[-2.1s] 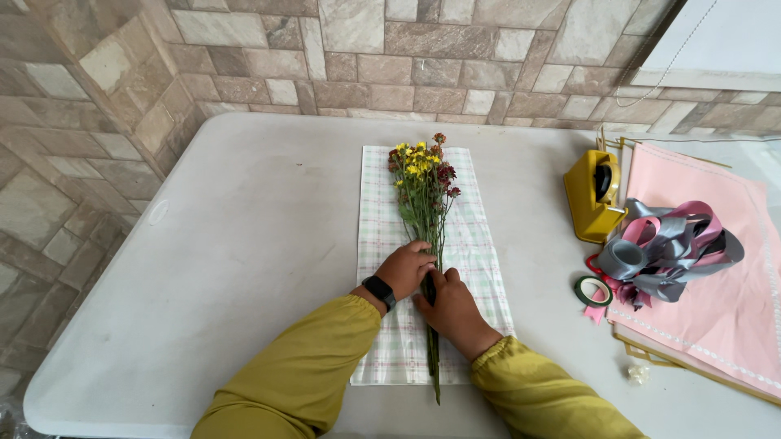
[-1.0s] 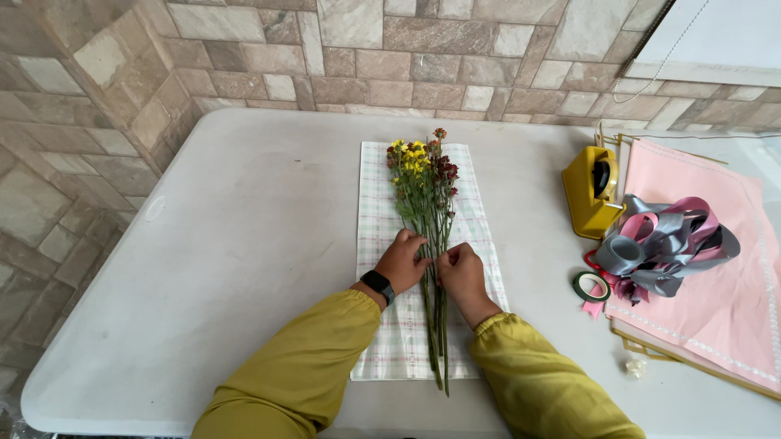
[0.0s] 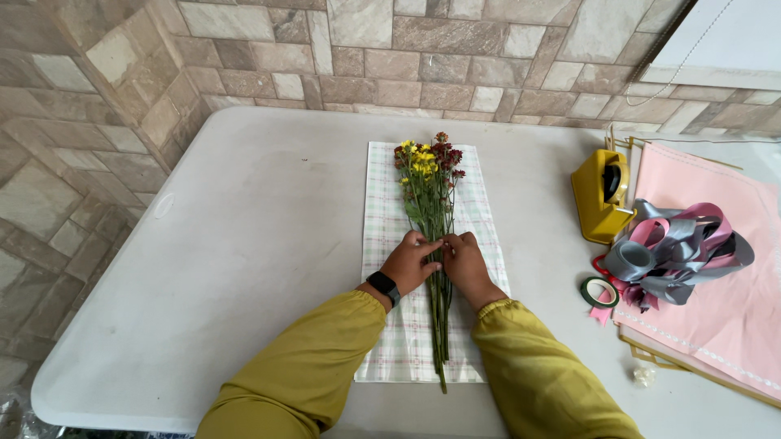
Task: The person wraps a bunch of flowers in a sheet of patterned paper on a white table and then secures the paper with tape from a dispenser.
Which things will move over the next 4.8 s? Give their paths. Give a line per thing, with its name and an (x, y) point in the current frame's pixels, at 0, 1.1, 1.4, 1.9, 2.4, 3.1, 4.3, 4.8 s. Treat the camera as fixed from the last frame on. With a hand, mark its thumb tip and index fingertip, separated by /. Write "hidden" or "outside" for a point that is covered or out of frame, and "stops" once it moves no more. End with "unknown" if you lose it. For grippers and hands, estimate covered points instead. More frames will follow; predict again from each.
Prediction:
yellow tape dispenser: (602, 195) (602, 195) (602, 195) (602, 195) (602, 195) (602, 195) (598, 188) (545, 189)
left hand: (438, 261)/(436, 246) (442, 265)/(440, 250) (445, 265)/(442, 250) (434, 272)/(434, 259) (433, 279)/(442, 262) (437, 284)/(442, 284) stops
right hand: (447, 244)/(446, 240) (427, 286)/(443, 261) (427, 287)/(445, 259) (433, 286)/(442, 257) (442, 284)/(444, 269) (431, 291)/(442, 269) (579, 209)/(638, 204) (534, 216)/(568, 215)

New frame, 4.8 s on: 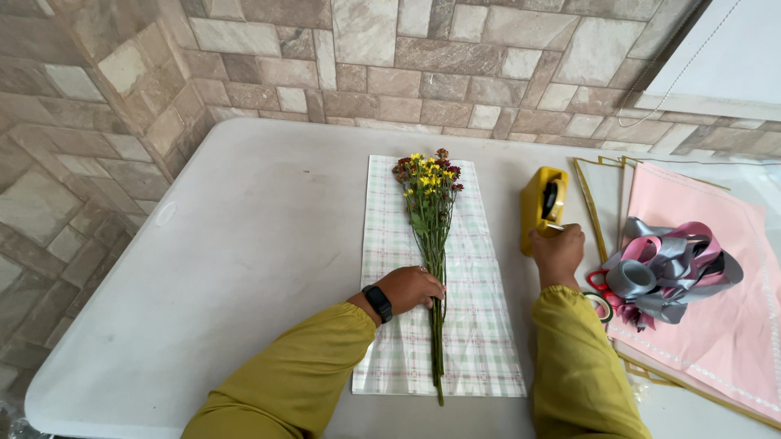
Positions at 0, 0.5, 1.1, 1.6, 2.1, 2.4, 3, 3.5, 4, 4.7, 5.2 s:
yellow tape dispenser: (543, 207) (501, 211) (501, 212) (500, 217) (501, 221) (501, 220) (505, 210) stops
right hand: (532, 233)/(565, 233) (494, 233)/(524, 229) (516, 213)/(511, 221) (530, 200)/(521, 209) (522, 224)/(515, 226) (504, 255)/(498, 263) (522, 236)/(519, 243) (514, 243)/(514, 248) (446, 297)/(444, 303) (435, 301)/(440, 307) (432, 302)/(443, 308)

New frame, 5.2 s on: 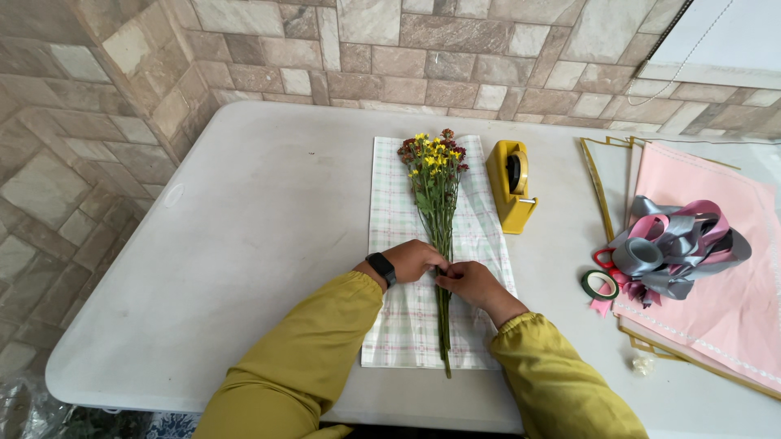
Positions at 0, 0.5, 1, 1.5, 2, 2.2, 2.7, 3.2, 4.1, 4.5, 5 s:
left hand: (435, 267)/(447, 267) (440, 290)/(448, 271) (438, 274)/(448, 268) stops
right hand: (437, 280)/(448, 286) (439, 281)/(449, 288) (440, 283)/(447, 287) (441, 282)/(450, 288) (444, 284)/(453, 286) (452, 284)/(462, 284) (453, 285)/(462, 285) (447, 286)/(456, 284) (456, 286)/(470, 279) (452, 286)/(462, 281) (441, 283)/(454, 285)

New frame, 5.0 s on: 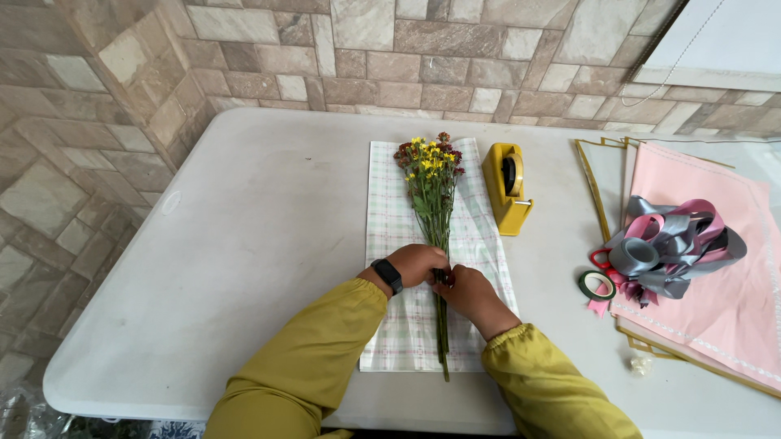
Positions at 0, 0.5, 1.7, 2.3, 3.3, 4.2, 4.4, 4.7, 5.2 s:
left hand: (434, 277)/(449, 270) (445, 269)/(436, 260) (447, 273)/(423, 248) stops
right hand: (438, 284)/(451, 287) (435, 287)/(449, 287) (434, 292)/(448, 282) (433, 292)/(445, 282) (526, 195)/(519, 202) (520, 215)/(514, 228) (516, 220)/(513, 233) (516, 233)/(518, 237) (456, 283)/(451, 283)

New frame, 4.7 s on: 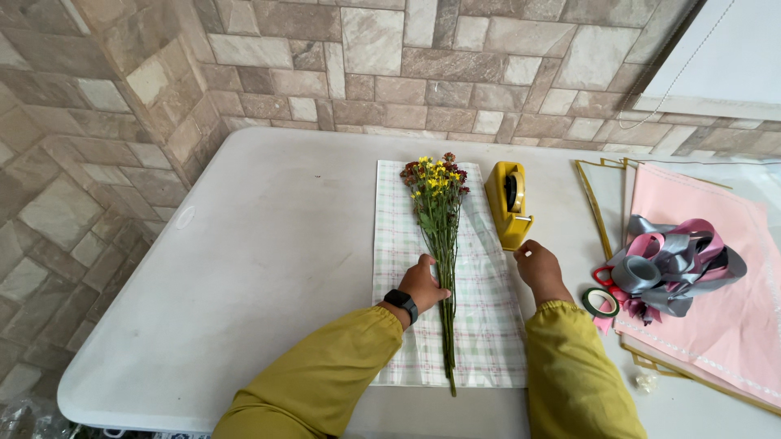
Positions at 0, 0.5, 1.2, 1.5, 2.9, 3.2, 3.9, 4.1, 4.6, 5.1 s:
left hand: (447, 292)/(432, 263) (448, 292)/(431, 263) (456, 285)/(433, 267) (458, 291)/(434, 266) (424, 280)/(426, 272) (435, 290)/(428, 274) (434, 296)/(432, 276) (428, 297)/(432, 275) stops
right hand: (520, 247)/(522, 251) (462, 294)/(457, 294) (456, 297)/(472, 282) (459, 296)/(465, 281) (436, 291)/(440, 294) (435, 289)/(443, 294) (434, 299)/(441, 296) (432, 298)/(440, 298) (440, 296)/(444, 296) (444, 291)/(446, 292)

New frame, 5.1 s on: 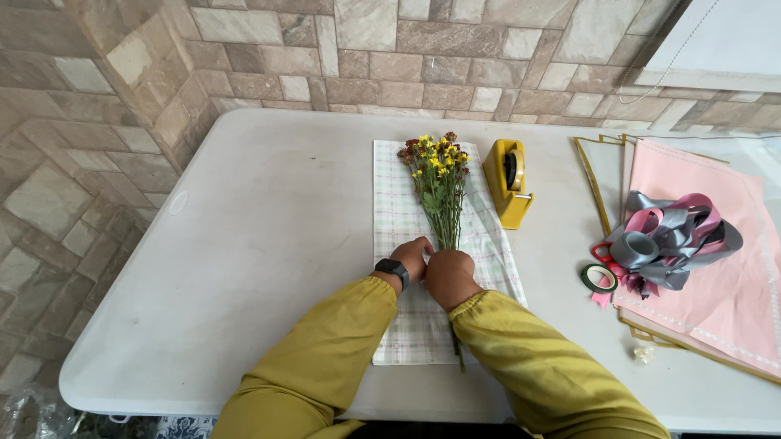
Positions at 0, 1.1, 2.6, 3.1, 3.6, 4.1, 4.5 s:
left hand: (423, 275)/(429, 257) (443, 278)/(426, 256) (433, 284)/(424, 255) (397, 241)/(361, 226) (440, 266)/(427, 229) (455, 287)/(447, 254) (454, 286)/(449, 253)
right hand: (440, 274)/(442, 274) (451, 260)/(463, 268) (449, 274)/(463, 274) (492, 245)/(509, 248) (481, 249)/(481, 246) (480, 247)/(475, 239) (469, 251)/(463, 239)

